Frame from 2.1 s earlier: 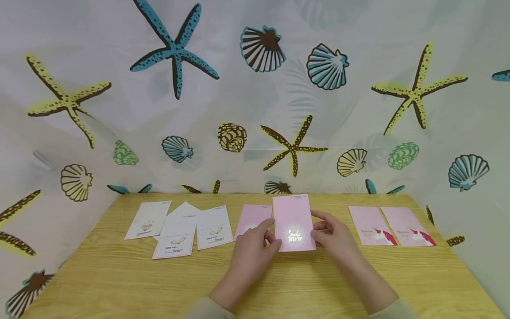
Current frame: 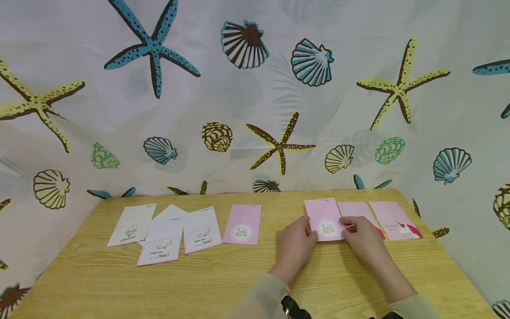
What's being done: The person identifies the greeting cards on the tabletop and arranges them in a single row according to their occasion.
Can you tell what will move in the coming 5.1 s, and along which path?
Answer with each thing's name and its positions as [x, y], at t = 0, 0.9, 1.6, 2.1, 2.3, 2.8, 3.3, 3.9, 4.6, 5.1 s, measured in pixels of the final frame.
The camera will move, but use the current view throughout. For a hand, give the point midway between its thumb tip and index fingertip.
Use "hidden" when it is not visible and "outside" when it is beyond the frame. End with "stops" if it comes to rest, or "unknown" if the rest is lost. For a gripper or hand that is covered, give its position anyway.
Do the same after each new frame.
left hand: [293, 219] [295, 220] [297, 223] [298, 223] [298, 222] [298, 224] [298, 221] [275, 213] [231, 211] [215, 212]
right hand: [320, 219] [317, 222] [315, 223] [315, 223] [315, 222] [315, 223] [315, 222] [303, 215] [276, 214] [260, 214]

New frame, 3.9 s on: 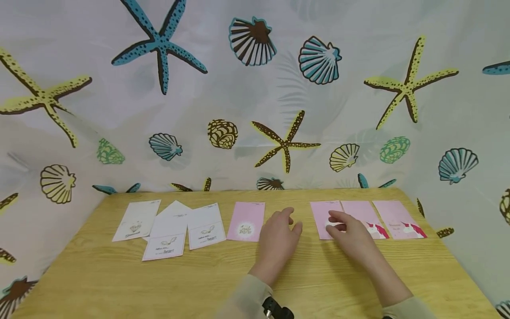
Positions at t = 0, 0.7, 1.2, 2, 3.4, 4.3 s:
left hand: [279, 211] [236, 208] [220, 209] [219, 214] [222, 217] [222, 217]
right hand: [307, 214] [280, 212] [264, 212] [252, 217] stops

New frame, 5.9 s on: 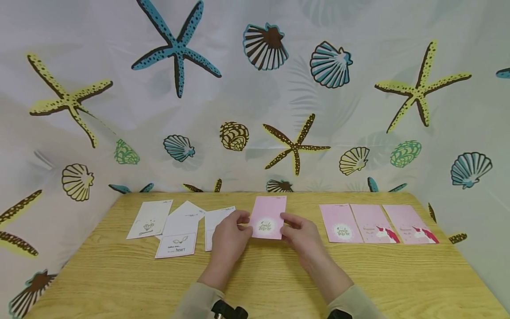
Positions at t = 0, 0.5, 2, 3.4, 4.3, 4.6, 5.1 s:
pink Smile More greeting card: [267, 217] [271, 216] [306, 217] [306, 219] stops
left hand: [238, 215] [242, 214] [275, 216] [277, 222] [277, 223] [277, 222] [272, 216]
right hand: [264, 216] [269, 215] [302, 218] [299, 220] [296, 223] [296, 223] [297, 216]

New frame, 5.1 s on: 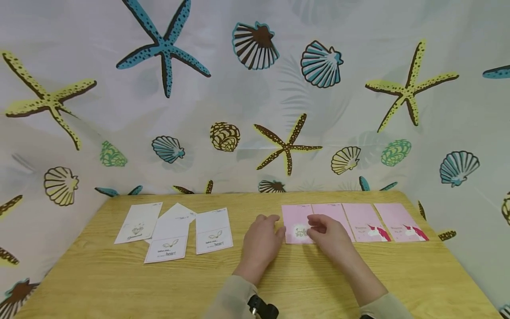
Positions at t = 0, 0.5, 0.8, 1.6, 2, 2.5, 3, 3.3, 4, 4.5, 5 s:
left hand: [265, 217] [240, 214] [223, 215] [188, 221] [187, 224] [187, 228] stops
right hand: [289, 217] [276, 212] [261, 211] [233, 215] [225, 218] [221, 220] [220, 223] [219, 223] [218, 223] [216, 224] [214, 228]

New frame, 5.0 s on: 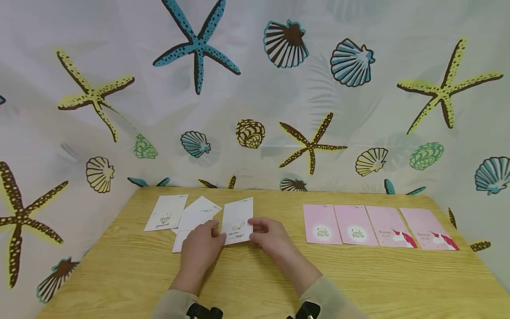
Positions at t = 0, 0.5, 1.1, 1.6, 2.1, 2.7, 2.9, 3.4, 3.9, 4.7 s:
white follow your heart greeting card: [237, 221] [246, 214] [271, 210] [284, 214] [285, 217] [286, 219] stops
left hand: [212, 222] [221, 213] [244, 208] [255, 211] [257, 217] stops
right hand: [236, 222] [246, 217] [270, 215] [283, 217] [285, 219] [284, 222] [284, 223] [284, 223] [284, 222] [280, 225]

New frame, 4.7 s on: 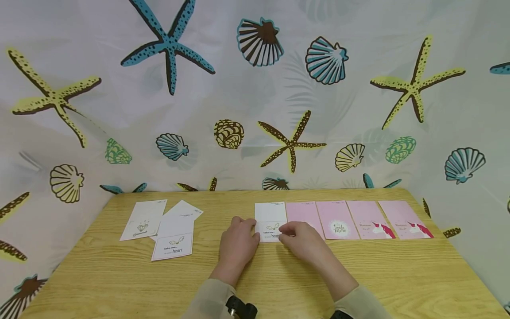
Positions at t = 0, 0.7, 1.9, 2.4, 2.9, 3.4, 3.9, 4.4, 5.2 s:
left hand: [243, 222] [243, 221] [194, 214] [165, 220] [147, 228] [145, 233] stops
right hand: [263, 226] [263, 225] [241, 213] [219, 216] [200, 222] [188, 228] [186, 229] [183, 232] [177, 241]

